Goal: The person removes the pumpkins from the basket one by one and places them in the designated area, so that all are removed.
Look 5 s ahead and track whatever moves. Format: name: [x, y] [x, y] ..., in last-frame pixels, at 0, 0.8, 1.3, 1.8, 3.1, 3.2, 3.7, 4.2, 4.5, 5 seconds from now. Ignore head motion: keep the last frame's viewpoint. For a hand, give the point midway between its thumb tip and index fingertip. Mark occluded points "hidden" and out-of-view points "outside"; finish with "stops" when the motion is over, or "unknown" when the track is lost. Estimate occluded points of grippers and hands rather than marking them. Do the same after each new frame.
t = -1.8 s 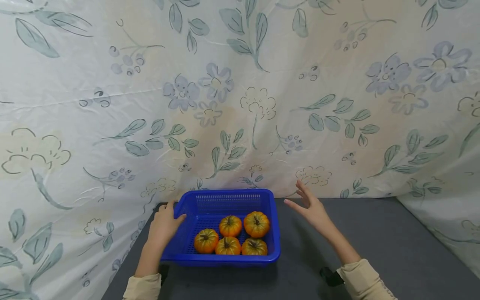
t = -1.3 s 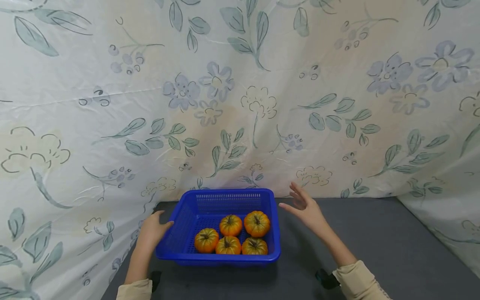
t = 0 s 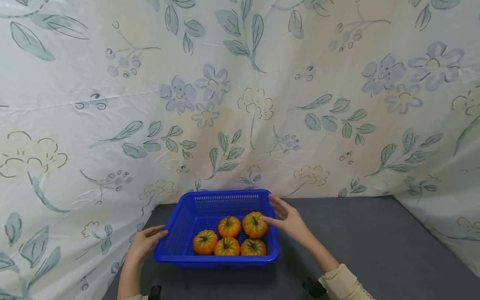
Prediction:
right hand: [269, 207] [263, 210] [260, 212] [256, 217] [252, 222] stops

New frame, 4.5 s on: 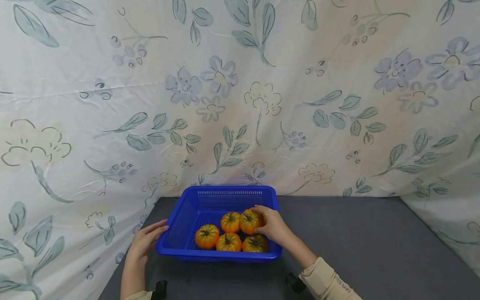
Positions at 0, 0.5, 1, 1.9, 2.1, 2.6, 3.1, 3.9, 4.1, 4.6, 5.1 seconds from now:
small orange pumpkin: [252, 222] [252, 222] [251, 221] [248, 222] [247, 223] [246, 222] [246, 219] [264, 204] [271, 201] [284, 199] [289, 200]
right hand: [254, 221] [253, 219] [252, 220] [250, 221] [249, 222] [248, 222] [248, 218] [268, 204] [276, 200] [289, 197] [295, 200]

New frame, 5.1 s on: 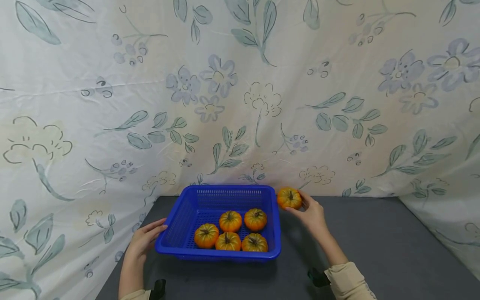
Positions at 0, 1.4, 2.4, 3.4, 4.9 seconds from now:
small orange pumpkin: [289, 199] [296, 216] stops
right hand: [294, 199] [302, 216] [300, 208] [280, 199] [237, 221]

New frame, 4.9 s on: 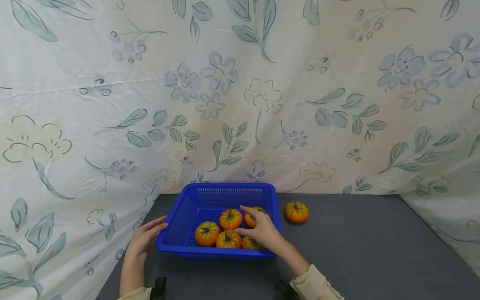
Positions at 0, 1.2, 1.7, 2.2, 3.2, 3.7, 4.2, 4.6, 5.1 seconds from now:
small orange pumpkin: [228, 241] [228, 241] [228, 241] [227, 239] [227, 239] [228, 235] [231, 230] [237, 220] [249, 205]
right hand: [238, 219] [230, 236] [228, 237] [229, 238] [230, 239] [230, 235] [234, 227] [240, 217] [254, 203]

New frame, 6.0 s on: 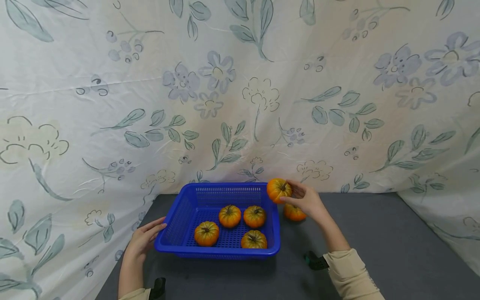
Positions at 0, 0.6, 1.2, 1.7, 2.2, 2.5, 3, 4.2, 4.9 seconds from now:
small orange pumpkin: [279, 191] [296, 191] [310, 198] [318, 206] [321, 210] stops
right hand: [285, 189] [303, 190] [316, 197] [325, 205] [327, 210] [327, 210] [326, 210] [320, 200] [297, 195]

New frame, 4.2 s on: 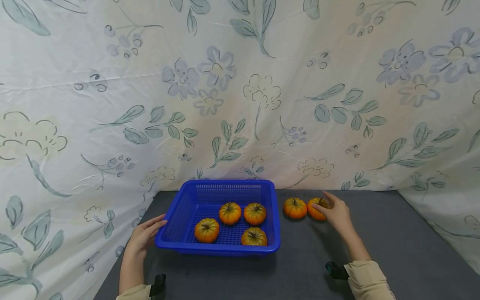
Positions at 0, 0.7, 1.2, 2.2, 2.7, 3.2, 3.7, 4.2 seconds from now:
right hand: [321, 198] [297, 193] [279, 194] [241, 203] [231, 211] [221, 217] [215, 221] [212, 223]

